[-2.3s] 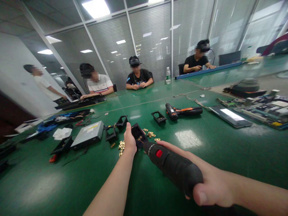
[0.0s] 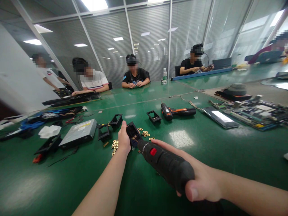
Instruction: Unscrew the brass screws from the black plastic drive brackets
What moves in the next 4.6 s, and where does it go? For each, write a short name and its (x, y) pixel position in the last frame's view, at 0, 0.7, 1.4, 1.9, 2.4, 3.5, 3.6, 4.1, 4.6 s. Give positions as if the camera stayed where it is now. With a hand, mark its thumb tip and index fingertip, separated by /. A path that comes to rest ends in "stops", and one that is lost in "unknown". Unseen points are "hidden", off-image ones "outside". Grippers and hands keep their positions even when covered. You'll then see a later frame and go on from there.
right hand: (190, 205)/(152, 142) (193, 202)/(153, 141) (190, 212)/(152, 141) (192, 209)/(152, 141) (191, 204)/(152, 140) (193, 215)/(152, 140) outside/(151, 141) outside/(151, 141) (196, 198)/(153, 140)

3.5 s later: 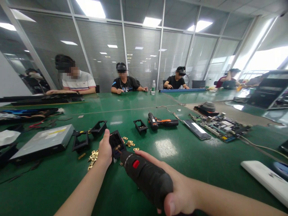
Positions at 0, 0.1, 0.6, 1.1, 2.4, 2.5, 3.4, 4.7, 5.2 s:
black cordless drill with red switch: (147, 177) (147, 175) (145, 178) (149, 174) (152, 171) (150, 174) (148, 178) (147, 181) (147, 180)
right hand: outside/(137, 152) outside/(136, 153) outside/(135, 153) (174, 215)/(137, 152) outside/(143, 151) outside/(143, 153) outside/(146, 203) outside/(135, 191) outside/(130, 187)

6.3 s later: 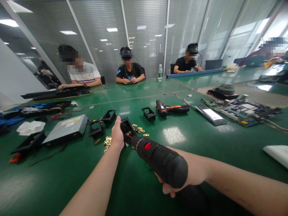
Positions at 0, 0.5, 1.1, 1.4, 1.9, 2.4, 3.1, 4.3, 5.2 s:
right hand: (176, 214)/(148, 170) outside/(147, 167) (172, 209)/(151, 170) (171, 206)/(142, 159) (173, 208)/(142, 159) (173, 207)/(149, 171) (173, 208)/(144, 165) (175, 208)/(161, 178) (175, 209)/(146, 167)

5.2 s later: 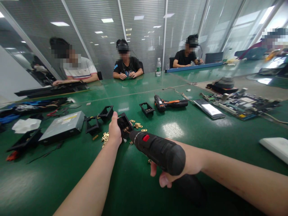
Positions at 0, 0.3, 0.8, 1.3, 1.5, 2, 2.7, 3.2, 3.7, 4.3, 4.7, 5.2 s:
black cordless drill with red switch: (158, 150) (158, 150) (161, 146) (161, 146) (162, 144) (162, 145) (163, 145) (160, 150) (160, 148) (152, 162) (153, 161) (149, 164)
right hand: (170, 202)/(142, 162) (171, 202)/(138, 153) (169, 196)/(141, 158) (171, 193)/(142, 158) (172, 192)/(143, 161) (174, 190)/(151, 167) (170, 188)/(141, 156) (156, 188)/(144, 159) (159, 188)/(143, 150) outside/(156, 185) outside/(159, 190) outside/(161, 188)

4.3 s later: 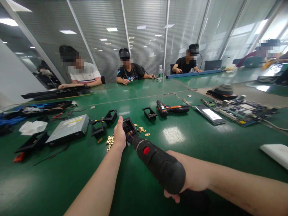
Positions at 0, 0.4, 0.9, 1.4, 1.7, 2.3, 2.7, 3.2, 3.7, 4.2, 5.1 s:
black cordless drill with red switch: (159, 164) (159, 163) (156, 167) (154, 167) (156, 166) (163, 157) (165, 152) (161, 160) (168, 145) (167, 147) (166, 151)
right hand: outside/(163, 187) outside/(166, 191) outside/(168, 189) (172, 206)/(165, 189) (171, 208)/(168, 189) (174, 200)/(163, 182) (178, 199)/(164, 176) (180, 208)/(161, 180) (183, 184)/(156, 171) (186, 190)/(158, 174) (184, 199)/(160, 178)

